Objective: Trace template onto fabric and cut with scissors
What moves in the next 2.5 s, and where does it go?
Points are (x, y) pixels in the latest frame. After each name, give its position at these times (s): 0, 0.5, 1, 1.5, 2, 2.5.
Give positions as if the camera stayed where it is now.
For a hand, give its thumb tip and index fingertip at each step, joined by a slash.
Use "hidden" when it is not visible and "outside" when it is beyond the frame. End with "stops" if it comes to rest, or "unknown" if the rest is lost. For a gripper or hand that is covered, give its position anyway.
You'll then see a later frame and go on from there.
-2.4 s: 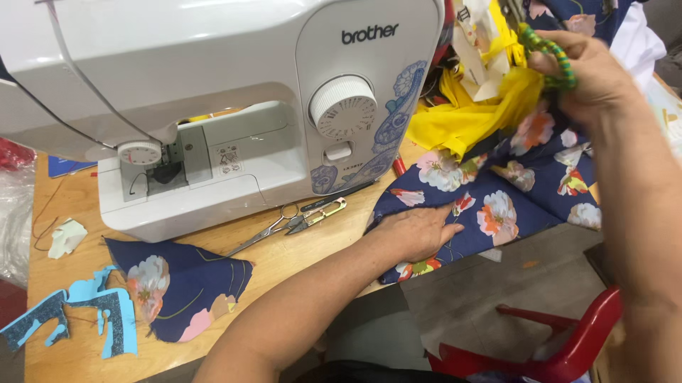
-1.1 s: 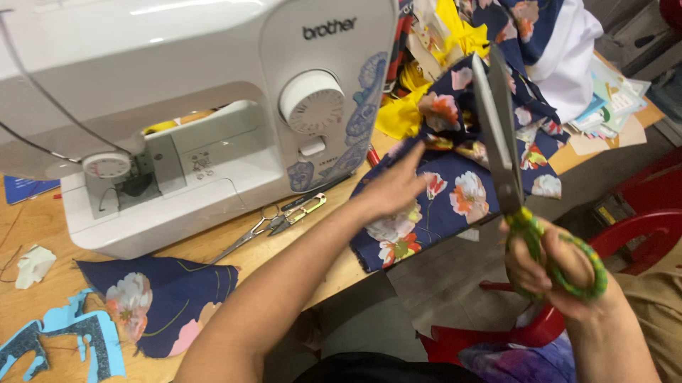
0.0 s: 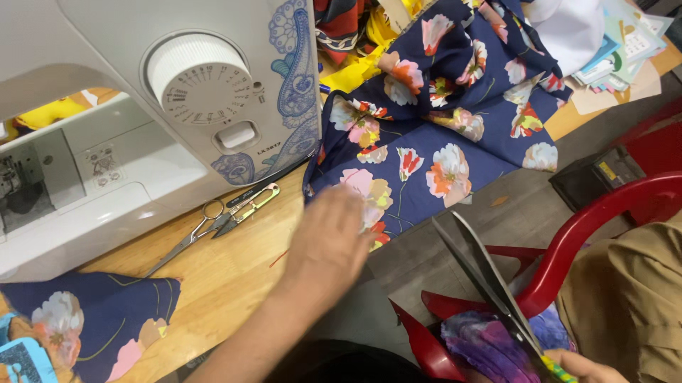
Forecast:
large shears with green and yellow handles: (517, 317) (515, 330) (516, 327) (493, 277) (496, 272) (489, 265)
large navy floral fabric: (437, 122) (427, 136) (426, 136) (424, 132) stops
left hand: (375, 234)/(362, 198) (404, 214)/(404, 225) (406, 213)/(405, 215) stops
right hand: (556, 368)/(529, 357) (558, 380)/(529, 370) outside/(548, 355) (525, 318)/(489, 298) (512, 310)/(493, 308) (507, 297)/(509, 311)

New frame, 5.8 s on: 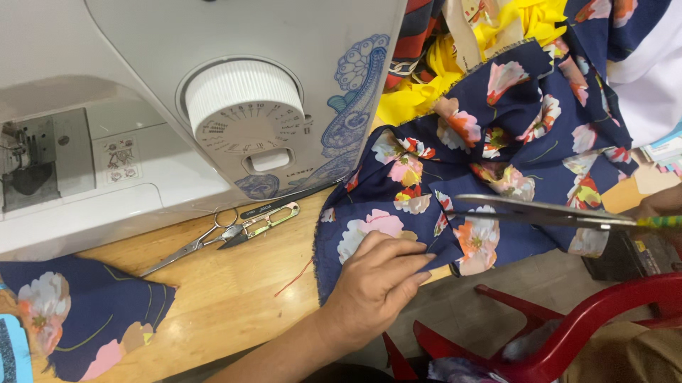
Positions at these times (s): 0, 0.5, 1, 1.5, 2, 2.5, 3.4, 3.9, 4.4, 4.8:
large shears with green and yellow handles: hidden (547, 197) (521, 182) (525, 183) (490, 185) (458, 188) (542, 216) (508, 209) (448, 176) (447, 194)
large navy floral fabric: (490, 165) (488, 162) (484, 159) (483, 162) (483, 156) (483, 155) (505, 151) (529, 150) (480, 183) (480, 183)
rectangular navy floral fabric piece: hidden hidden hidden hidden hidden (386, 261) (312, 284) (263, 302) (252, 319) (250, 315)
left hand: (425, 274)/(432, 257) (442, 288)/(446, 270) (441, 288)/(447, 270) (443, 289)/(447, 271) (442, 294)/(447, 276) (441, 309)/(450, 289) (363, 329)/(372, 308) (315, 345)/(321, 324) (228, 318)/(240, 295) (201, 345)/(211, 330)

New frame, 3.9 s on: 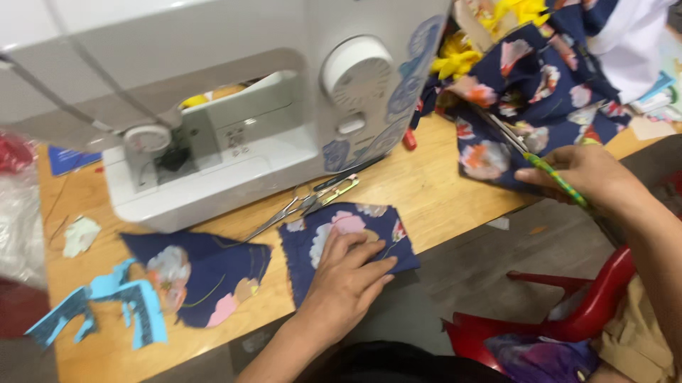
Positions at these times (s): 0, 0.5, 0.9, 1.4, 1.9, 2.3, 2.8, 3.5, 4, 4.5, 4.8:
large shears with green and yellow handles: (530, 157) (473, 144) (471, 155) stops
large navy floral fabric: (538, 106) (513, 118) stops
rectangular navy floral fabric piece: (346, 247) (344, 255) (338, 258) (343, 255) (340, 247) (344, 245) (345, 243) (336, 254) stops
gold thread snips: (332, 193) (332, 193) (332, 193) (332, 193) (332, 193) (332, 193) (332, 193) (342, 203) (406, 210) (426, 164) (426, 150)
dark metal tweezers: (346, 174) (346, 174) (346, 174) (346, 174) (346, 174) (346, 174) (346, 174) (394, 174) (410, 165) (413, 150) (428, 123)
left hand: (392, 279)/(394, 261) (323, 260)/(329, 241) (301, 287)/(307, 275) (312, 317)/(297, 292) (351, 320)/(337, 282) (357, 316)/(331, 285) (358, 281)/(353, 255) (345, 284)/(344, 263) stops
right hand: (514, 178)/(542, 187) (481, 163)/(482, 143) (382, 257)/(375, 238) (448, 235)/(447, 233) (388, 283)/(381, 259) (386, 240)/(394, 216) (372, 248)/(378, 236) (359, 205)/(351, 193) (424, 211)/(411, 202) (420, 178)/(435, 176) (422, 157)/(428, 140)

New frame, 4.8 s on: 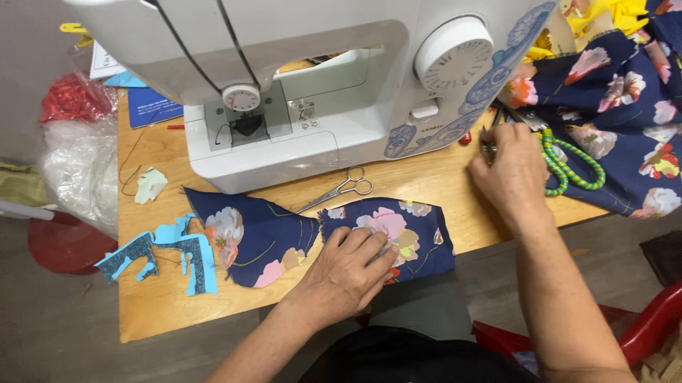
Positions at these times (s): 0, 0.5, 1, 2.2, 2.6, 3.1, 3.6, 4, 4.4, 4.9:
rectangular navy floral fabric piece: (389, 239) (390, 250) (386, 235) (364, 218) (348, 221) (365, 242) (363, 242) (362, 250) (381, 266) (372, 250)
triangular navy floral fabric scrap: (254, 235) (254, 235) (254, 235) (482, 223) (522, 145) stops
gold thread snips: (488, 147) (513, 171) stops
dark metal tweezers: (494, 119) (495, 167) stops
small silver scissors: (339, 190) (325, 197) (478, 160) (496, 181) stops
left hand: (392, 270)/(393, 250) (388, 267)/(393, 248) (390, 260)/(388, 241) (494, 208)/(501, 200) (458, 241)/(465, 233) (350, 253)/(348, 237) (363, 224)/(378, 216) (368, 228)/(373, 213) (365, 225)/(360, 219) (337, 230)/(326, 226)
right hand: (480, 154)/(489, 138) (363, 199)/(347, 197) (473, 184)/(476, 172) (387, 228)/(378, 213) (395, 266)/(372, 220) (445, 254)/(433, 246) (418, 309)/(420, 311) (408, 304)/(395, 294) (427, 283)/(434, 264) (426, 216)/(432, 195)

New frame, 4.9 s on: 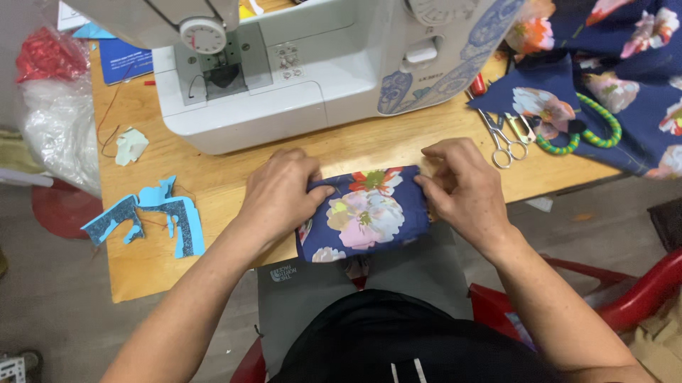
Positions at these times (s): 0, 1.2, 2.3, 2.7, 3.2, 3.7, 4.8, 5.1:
rectangular navy floral fabric piece: (362, 213) (336, 206) (338, 208) (342, 207) (338, 204) (345, 206) (340, 202) (339, 201)
left hand: (326, 193)/(314, 188) (268, 189)/(268, 185) (330, 202)/(336, 184) (320, 203)/(329, 186) (304, 175)/(302, 168) (335, 179)/(323, 180) (284, 189)/(283, 180) (283, 190)/(281, 179)
right hand: (420, 176)/(426, 154) (365, 188)/(354, 171) (397, 183)/(387, 165) (388, 195)/(378, 175) (386, 164)/(377, 156) (379, 183)/(373, 165) (382, 183)/(381, 163) (398, 159)/(393, 154)

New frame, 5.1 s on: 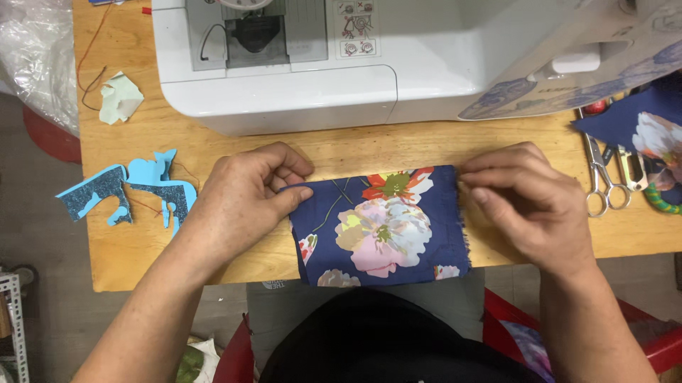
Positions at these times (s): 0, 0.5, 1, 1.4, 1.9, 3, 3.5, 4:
rectangular navy floral fabric piece: (379, 227) (379, 229) (380, 230) (380, 232) (380, 229) (379, 227) (381, 229) (368, 242)
left hand: (309, 194)/(309, 180) (307, 193)/(312, 180) (303, 193)/(310, 179) (305, 192)/(311, 177) (300, 184)/(306, 166) (305, 181)/(312, 170) (324, 223)/(318, 213) (365, 210)/(369, 208)
right hand: (469, 192)/(463, 182) (448, 179)/(446, 165) (429, 185)/(434, 163) (434, 186)/(449, 186) (439, 181)/(439, 170) (443, 185)/(443, 173) (437, 202)/(430, 191) (445, 285)/(429, 268)

